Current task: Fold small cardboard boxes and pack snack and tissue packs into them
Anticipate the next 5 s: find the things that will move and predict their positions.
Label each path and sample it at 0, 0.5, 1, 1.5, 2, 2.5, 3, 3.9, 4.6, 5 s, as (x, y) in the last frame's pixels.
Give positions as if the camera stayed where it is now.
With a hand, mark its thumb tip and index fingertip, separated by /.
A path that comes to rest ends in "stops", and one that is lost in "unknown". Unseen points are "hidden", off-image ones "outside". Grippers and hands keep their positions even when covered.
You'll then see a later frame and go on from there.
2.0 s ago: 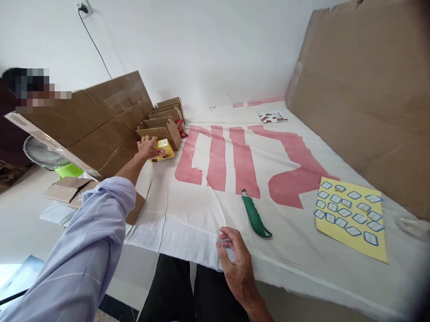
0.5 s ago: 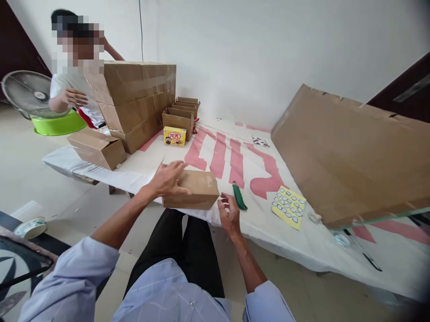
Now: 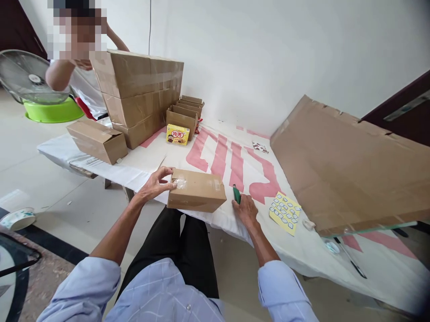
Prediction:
green utility knife: (236, 194) (225, 180) (226, 177) (213, 178) (198, 178) (197, 177) (255, 180) (225, 182) (237, 186) (243, 188)
left hand: (177, 184)/(173, 176) (178, 189)/(171, 181) (179, 190)/(170, 182) (180, 192)/(171, 185) (180, 192)/(172, 185) (179, 192)/(171, 185) (180, 192)/(171, 186) (181, 191)/(177, 183) stops
right hand: (235, 200)/(236, 199) (227, 187)/(222, 187) (228, 187)/(223, 184) unknown

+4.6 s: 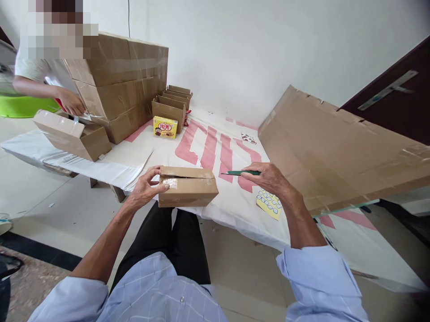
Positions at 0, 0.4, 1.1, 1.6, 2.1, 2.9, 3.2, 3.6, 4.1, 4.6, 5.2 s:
green utility knife: (229, 176) (234, 177) (243, 175) (236, 176) (229, 176) (227, 175) (224, 173) (223, 172) (243, 177) (239, 180) (235, 176)

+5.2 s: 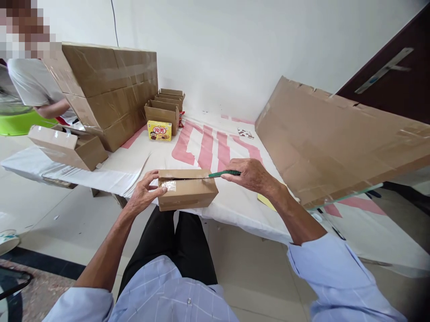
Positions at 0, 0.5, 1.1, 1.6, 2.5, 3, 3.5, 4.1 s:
small taped cardboard box: (187, 190) (185, 190) (189, 189) (182, 189) (182, 190) (183, 191) (182, 182) (180, 183)
green utility knife: (223, 174) (242, 169) (222, 190) (231, 200) stops
left hand: (166, 187)/(166, 177) (165, 188)/(164, 177) (168, 196)/(166, 182) (167, 179)/(168, 176) (158, 168)/(159, 179) (174, 189)/(176, 184) (171, 185)/(166, 169) (159, 192)/(153, 171)
right hand: (223, 173)/(221, 177) (238, 169)/(238, 171) (220, 181)/(217, 177) (199, 179)/(201, 183) (200, 183)/(199, 186) (187, 213)/(186, 207) (205, 192)/(206, 185) (196, 187)/(198, 188)

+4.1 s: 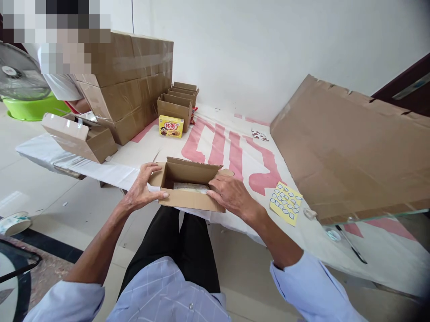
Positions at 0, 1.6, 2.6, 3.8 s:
small taped cardboard box: (191, 186) hidden (215, 156) (219, 162)
white snack pack with brown squares: (190, 188) (194, 179) (228, 189) (166, 172)
right hand: (207, 190)/(209, 192) (203, 169)/(207, 177) (247, 180)/(251, 191) (179, 176)/(180, 178)

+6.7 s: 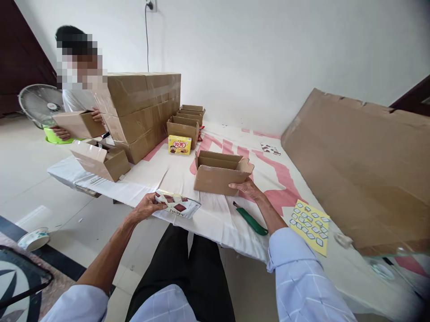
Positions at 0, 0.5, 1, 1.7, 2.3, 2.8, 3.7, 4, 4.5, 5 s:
small taped cardboard box: (220, 174) (194, 149) (178, 135) stops
white snack pack with brown squares: (177, 204) (176, 196) (177, 192) (179, 170) (176, 161) (176, 159) (174, 152) (176, 147) stops
left hand: (170, 207)/(172, 203) (168, 198)/(168, 193) (170, 194)/(169, 187) unknown

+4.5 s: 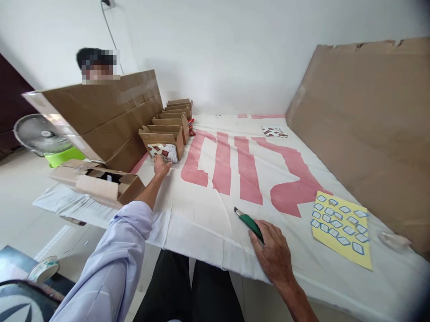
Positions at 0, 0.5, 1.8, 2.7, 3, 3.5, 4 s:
small cardboard box with loose flaps: (110, 188) (110, 188) (156, 201) (176, 212) (182, 231) (182, 237) (179, 239)
left hand: (172, 163)/(165, 155) (152, 189)/(151, 175) (133, 208)/(130, 183) (159, 223)/(160, 195) (163, 244)/(163, 205) (161, 236)/(166, 214) (159, 234)/(166, 215)
right hand: (254, 231)/(253, 220) (254, 228)/(254, 220) (198, 214)/(203, 196) (206, 221)/(208, 207) (207, 228)/(209, 212) (205, 224)/(204, 221) (205, 223)/(201, 230)

